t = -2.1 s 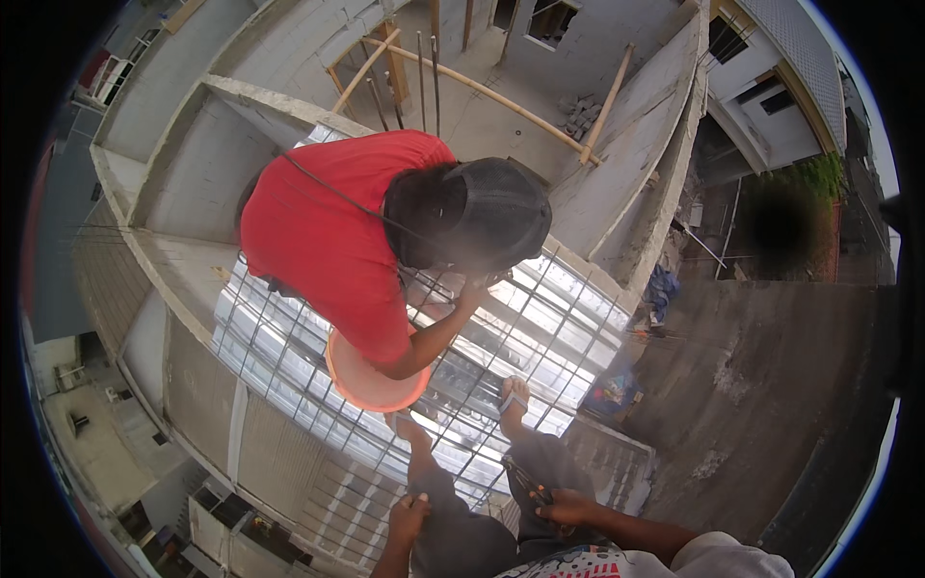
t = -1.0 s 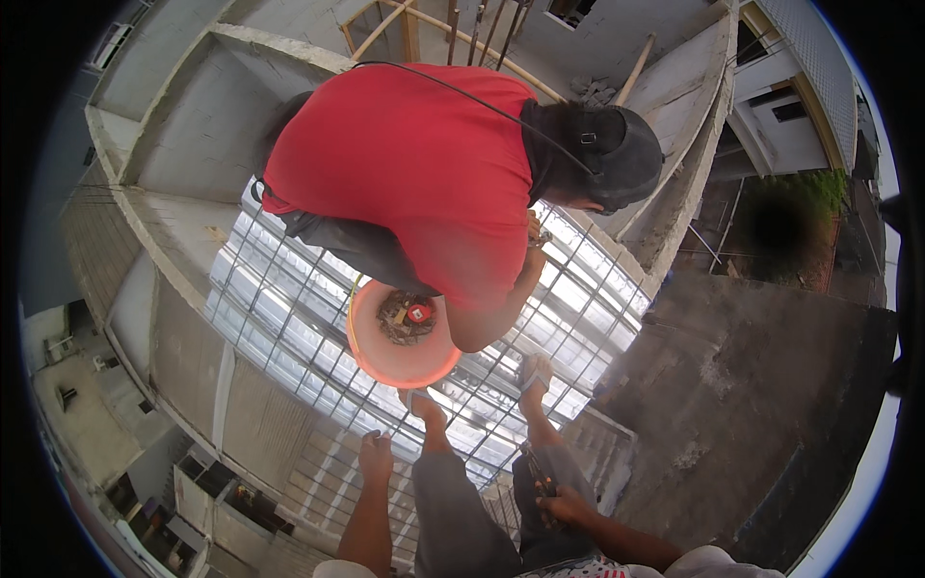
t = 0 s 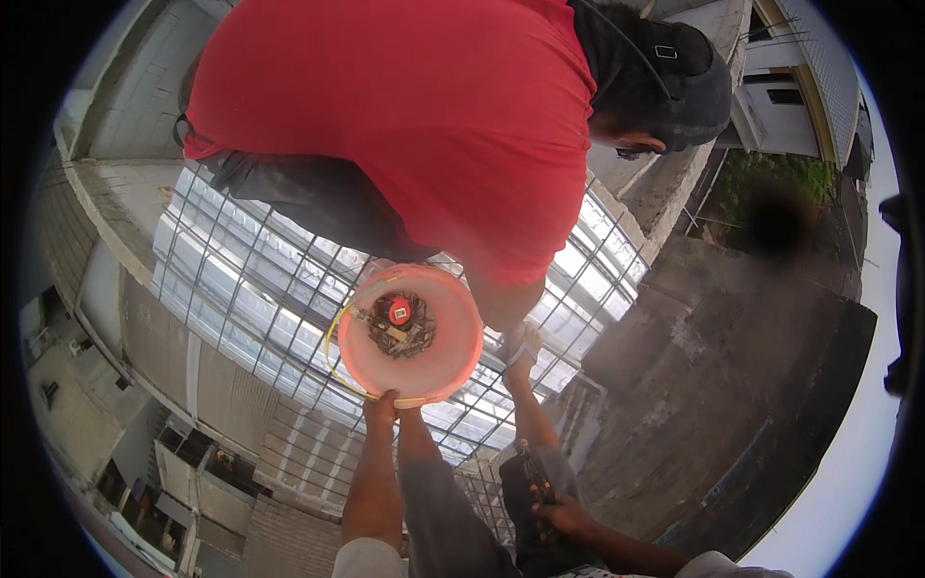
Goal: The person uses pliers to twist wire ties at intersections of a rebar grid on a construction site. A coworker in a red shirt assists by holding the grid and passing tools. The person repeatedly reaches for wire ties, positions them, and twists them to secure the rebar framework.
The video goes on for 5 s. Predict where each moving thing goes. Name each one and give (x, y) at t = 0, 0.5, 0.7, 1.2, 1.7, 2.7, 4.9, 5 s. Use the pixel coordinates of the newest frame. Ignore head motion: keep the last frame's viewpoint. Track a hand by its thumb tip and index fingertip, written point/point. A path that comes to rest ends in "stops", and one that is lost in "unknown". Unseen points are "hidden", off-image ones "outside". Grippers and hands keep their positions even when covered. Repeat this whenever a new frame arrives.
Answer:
orange plastic bucket: (409, 334) (440, 378) (414, 386) (280, 373) (297, 364) stops
pliers with black and orange handles: (536, 483) (555, 476) (553, 475) (549, 464) (536, 440) (590, 401) (488, 358) (488, 358)
left hand: (394, 390)/(391, 387) (416, 414)/(411, 410) (403, 430)/(398, 426) (325, 424)/(327, 418) (380, 419)/(389, 426) (450, 385)/(437, 382) (505, 331)/(496, 334) (503, 338)/(494, 338)
right hand: (533, 508)/(536, 510) (551, 496)/(553, 497) (553, 493)/(555, 490) (554, 490)/(560, 487) (540, 461)/(547, 462) (583, 430)/(580, 433) (506, 302)/(502, 297) (506, 302)/(502, 299)

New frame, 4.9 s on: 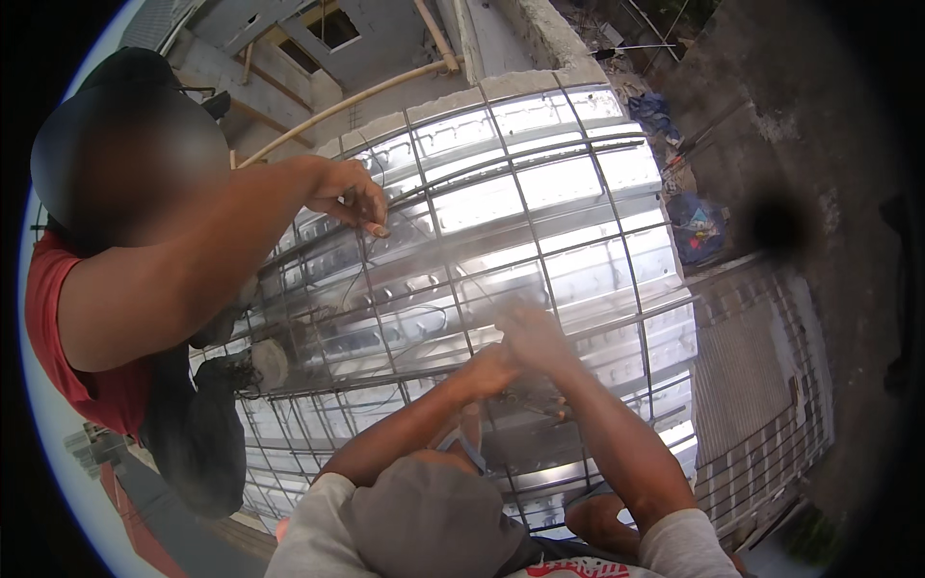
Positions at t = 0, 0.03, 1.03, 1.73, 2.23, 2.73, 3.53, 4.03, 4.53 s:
thin tie wire: (480, 289) (483, 292) (773, 316) (702, 381) (668, 339) (680, 297) (673, 293) (656, 293) (645, 296)
left hand: (531, 359)/(532, 369) (538, 368)/(536, 376) (505, 354)/(500, 340) (589, 386)/(579, 385) (593, 351)/(584, 311) (493, 359)/(479, 331) (432, 371)/(421, 356) (500, 345)/(491, 322) (621, 311)/(616, 303)
right hand: (493, 324)/(497, 320) (496, 324)/(500, 321) (793, 326)/(791, 328) (720, 394)/(722, 386) (682, 366)/(676, 367) (690, 308)/(691, 293) (680, 296)/(689, 289) (665, 294)/(677, 287) (664, 301)/(677, 289)

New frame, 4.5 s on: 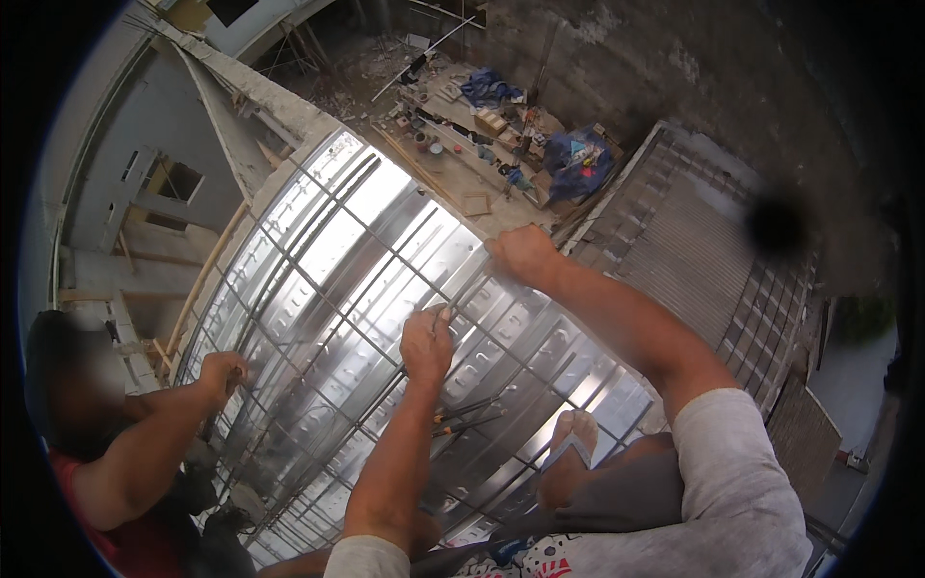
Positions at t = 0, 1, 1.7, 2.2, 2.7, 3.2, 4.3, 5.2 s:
thin tie wire: (471, 282) (496, 300) (487, 293) (467, 303) (461, 305) (461, 303) (451, 311) (461, 302)
right hand: (492, 274)/(501, 254) (531, 295)/(527, 292) (515, 285)/(512, 286) (483, 303)/(482, 302) (481, 302)/(483, 302) (470, 304)/(479, 306) (437, 311)/(478, 317) (469, 306)/(484, 309)

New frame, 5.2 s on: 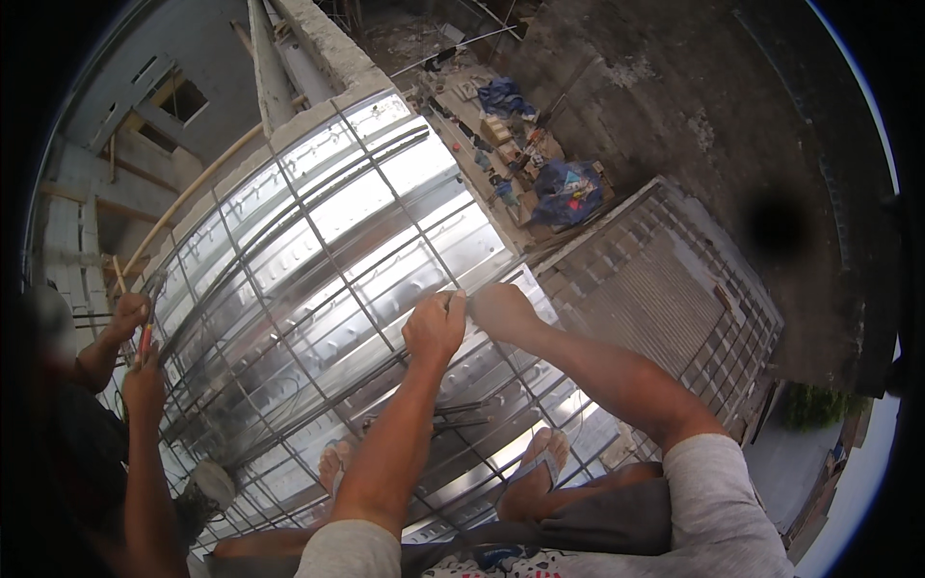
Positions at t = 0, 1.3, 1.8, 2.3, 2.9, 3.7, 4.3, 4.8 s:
pliers with black and orange handles: (451, 416) (451, 416) (440, 421) (508, 380) (524, 304) (525, 308) (516, 310) (517, 314)
thin tie wire: (467, 299) (477, 310) (506, 317) (505, 316) (494, 314) (494, 314) (494, 316) (502, 328)
right hand: (474, 305)/(485, 311) (499, 338)/(504, 340) (459, 424)/(448, 403) (552, 390)/(561, 379) (580, 327)/(557, 296) (577, 337)/(559, 291) (577, 329)/(551, 292) (561, 343)/(566, 333)

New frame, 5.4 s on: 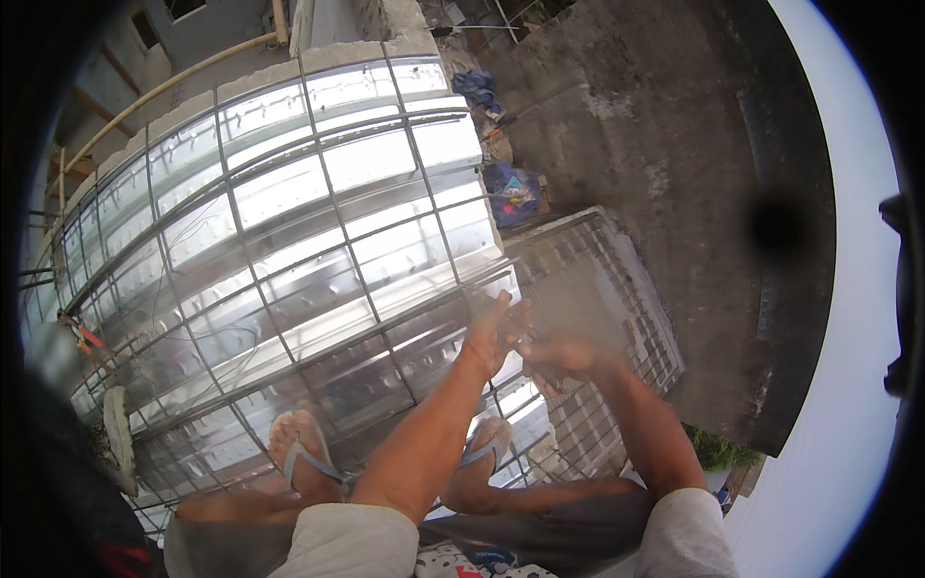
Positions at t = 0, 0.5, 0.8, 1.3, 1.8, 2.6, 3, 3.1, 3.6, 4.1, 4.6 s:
pliers with black and orange handles: (520, 338) (520, 321) (529, 333) (533, 335) (525, 342) (529, 340) (521, 355) (519, 356) (517, 354) (525, 325) (543, 261)
left hand: (501, 292)/(513, 303) (504, 289)/(514, 303) (511, 287)/(513, 302) (511, 284)/(520, 295) (497, 293)/(510, 313) (492, 292)/(509, 310) (503, 296)/(512, 307) (503, 297)/(515, 306) (492, 304)/(503, 320) (493, 284)/(521, 293) (522, 246)/(539, 253)
right hand: (517, 349)/(530, 371) (549, 364)/(561, 328) (550, 365)/(557, 360) (552, 365)/(560, 331) (537, 365)/(551, 360) (550, 359)/(558, 350) (518, 380)/(531, 388) (517, 384)/(530, 388) (516, 381)/(528, 392) (538, 358)/(522, 361) (552, 316)/(558, 299)

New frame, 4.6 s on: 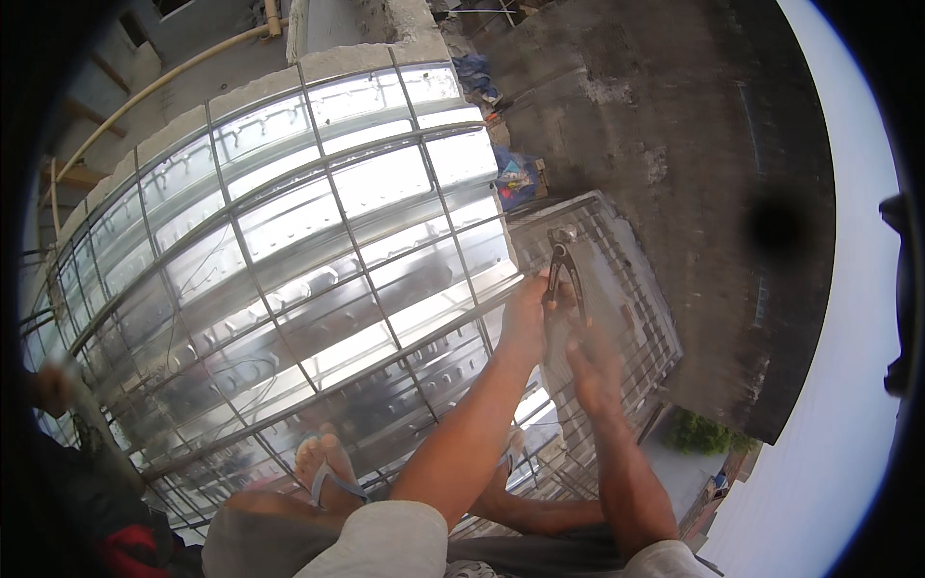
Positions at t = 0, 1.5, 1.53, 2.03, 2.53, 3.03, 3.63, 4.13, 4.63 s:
pliers with black and orange handles: (562, 286) (445, 379) (446, 378) (457, 381) stops
thin tie wire: hidden (409, 360) (402, 362) (375, 429) (352, 418) (334, 396) (340, 414) (319, 387) (331, 385)
left hand: (542, 271)/(558, 277) (431, 302)/(412, 319) (414, 304)/(398, 322) (345, 397)/(352, 407) (298, 383)/(299, 381) (304, 384)/(304, 384) (319, 410)/(316, 387) (323, 405)/(306, 373) (325, 399)/(322, 379)
right hand: (569, 341)/(574, 322) (483, 407)/(484, 382) (481, 406)/(483, 379) (395, 434)/(389, 442) (394, 438)/(395, 436) (360, 407)/(365, 408) (349, 419)/(355, 426) (334, 408)/(335, 401) (350, 387)/(356, 390)

